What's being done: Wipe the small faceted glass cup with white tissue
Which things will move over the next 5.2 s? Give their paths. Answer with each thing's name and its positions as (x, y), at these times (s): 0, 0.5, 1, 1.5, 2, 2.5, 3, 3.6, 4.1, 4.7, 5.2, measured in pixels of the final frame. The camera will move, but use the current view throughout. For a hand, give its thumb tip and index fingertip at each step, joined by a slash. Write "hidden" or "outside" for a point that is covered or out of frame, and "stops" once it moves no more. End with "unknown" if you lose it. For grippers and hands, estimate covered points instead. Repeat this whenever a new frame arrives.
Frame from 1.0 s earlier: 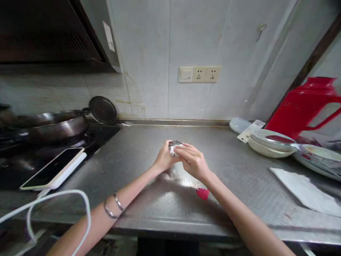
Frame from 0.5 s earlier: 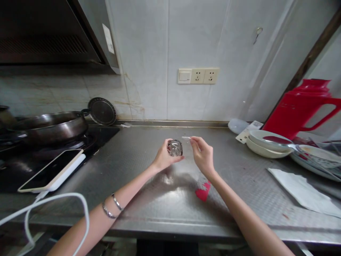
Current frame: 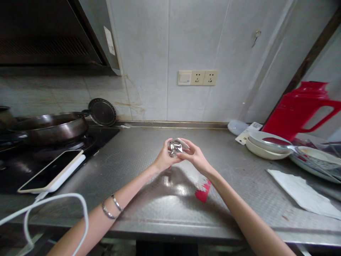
small faceted glass cup: (175, 147) (176, 154) (177, 154) (177, 154) (178, 153) (175, 151) (177, 153) (174, 149) (174, 150) (176, 151) (177, 150)
small folded white tissue: (184, 143) (184, 144) (186, 142) (175, 149) (181, 143) (171, 152) (178, 143) (184, 145) (173, 150) (181, 142) (183, 142)
left hand: (184, 158)/(174, 140) (183, 171)/(176, 137) (186, 168)/(178, 145) (186, 166)/(178, 145) (185, 167)/(177, 145) (181, 163)/(173, 145) (188, 164)/(178, 147) (185, 159)/(177, 148) (185, 160)/(183, 157) (186, 163)/(178, 145) (186, 168)/(170, 136)
right hand: (178, 154)/(177, 140) (179, 147)/(177, 145) (189, 142)/(185, 143) (183, 151)/(173, 148) (186, 146)/(180, 143) (180, 159)/(169, 156) (185, 148)/(179, 144) (189, 145)/(183, 144) (180, 156)/(171, 153) (185, 143)/(180, 141) (178, 151)/(178, 140)

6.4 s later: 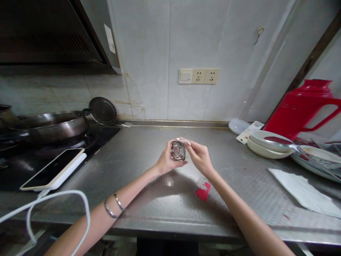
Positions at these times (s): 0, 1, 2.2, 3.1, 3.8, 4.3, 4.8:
small faceted glass cup: (178, 151) (180, 157) (175, 148) (177, 151) (177, 149) (172, 146) (175, 147)
small folded white tissue: (182, 140) (177, 148) (174, 148) (173, 151) (180, 142) (177, 146) (189, 138)
left hand: (188, 163)/(178, 142) (188, 167)/(183, 146) (186, 156)/(177, 146) (185, 159)/(180, 153) (187, 156)/(178, 146) (184, 151)/(175, 143) (184, 156)/(175, 142)
right hand: (186, 144)/(180, 140) (184, 152)/(176, 148) (183, 151)/(174, 149) (182, 156)/(171, 153) (187, 147)/(180, 143) (185, 152)/(177, 147) (194, 138)/(190, 140)

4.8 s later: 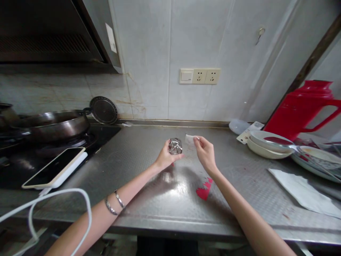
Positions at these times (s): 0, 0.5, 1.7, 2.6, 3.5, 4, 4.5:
small faceted glass cup: (175, 146) (178, 147) (179, 153) (178, 152) (177, 152) (174, 147) (177, 150)
small folded white tissue: (190, 138) (184, 141) (187, 145) (184, 144) (174, 149) (172, 158) (182, 144)
left hand: (185, 156)/(176, 142) (187, 155)/(178, 141) (188, 167)/(180, 143) (185, 164)/(178, 144) (186, 163)/(179, 148) (180, 158)/(174, 144) (187, 160)/(178, 145)
right hand: (195, 138)/(190, 140) (179, 152)/(180, 138) (188, 141)/(186, 146) (189, 143)/(181, 142) (181, 155)/(171, 150) (179, 158)/(168, 155) (186, 147)/(180, 144)

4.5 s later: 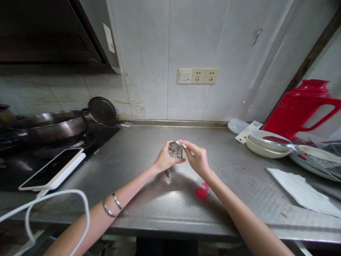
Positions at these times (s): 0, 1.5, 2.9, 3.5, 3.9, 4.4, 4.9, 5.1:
left hand: (185, 160)/(176, 145) (187, 160)/(179, 148) (186, 156)/(180, 148) (183, 149)/(181, 148) (184, 164)/(176, 137) (185, 163)/(177, 142) stops
right hand: (185, 147)/(178, 144) (184, 148)/(177, 144) (186, 144)/(181, 140) (175, 160)/(175, 139) (176, 151)/(175, 143) (184, 141)/(180, 144) (185, 146)/(177, 142) (186, 146)/(179, 144)

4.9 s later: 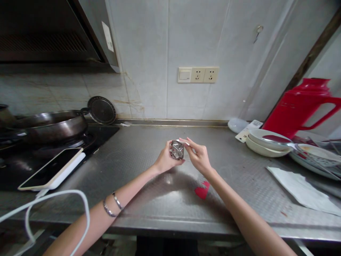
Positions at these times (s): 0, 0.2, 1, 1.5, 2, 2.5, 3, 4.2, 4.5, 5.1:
small folded white tissue: (181, 141) (182, 142) (175, 148) (180, 140) (174, 145) (173, 147) (176, 148) (181, 139) (184, 141) (186, 147)
left hand: (185, 161)/(176, 143) (184, 160)/(175, 143) (183, 163)/(178, 145) (189, 164)/(180, 145) (184, 158)/(178, 147) (185, 159)/(177, 149) (182, 156)/(176, 147) (187, 160)/(176, 140) (186, 161)/(173, 136) (185, 166)/(179, 141)
right hand: (184, 145)/(177, 141) (186, 145)/(179, 144) (182, 152)/(173, 149) (185, 143)/(178, 140) (182, 153)/(171, 147) (183, 153)/(172, 151) (183, 150)/(173, 148) (179, 149)/(176, 138) (177, 151)/(177, 140) (185, 139)/(179, 147)

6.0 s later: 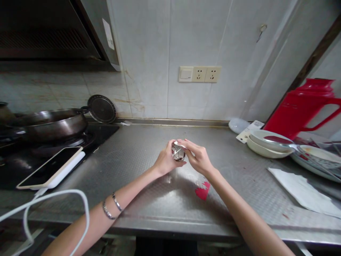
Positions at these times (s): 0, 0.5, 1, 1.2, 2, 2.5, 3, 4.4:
small folded white tissue: (177, 144) (189, 137) (175, 144) (173, 150) (180, 142) (183, 141) (172, 151) (181, 141)
right hand: (185, 149)/(175, 144) (191, 140)/(185, 142) (182, 151)/(174, 147) (182, 155)/(171, 151) (185, 146)/(179, 143) (187, 145)/(180, 141) (181, 155)/(171, 151) (177, 151)/(177, 139)

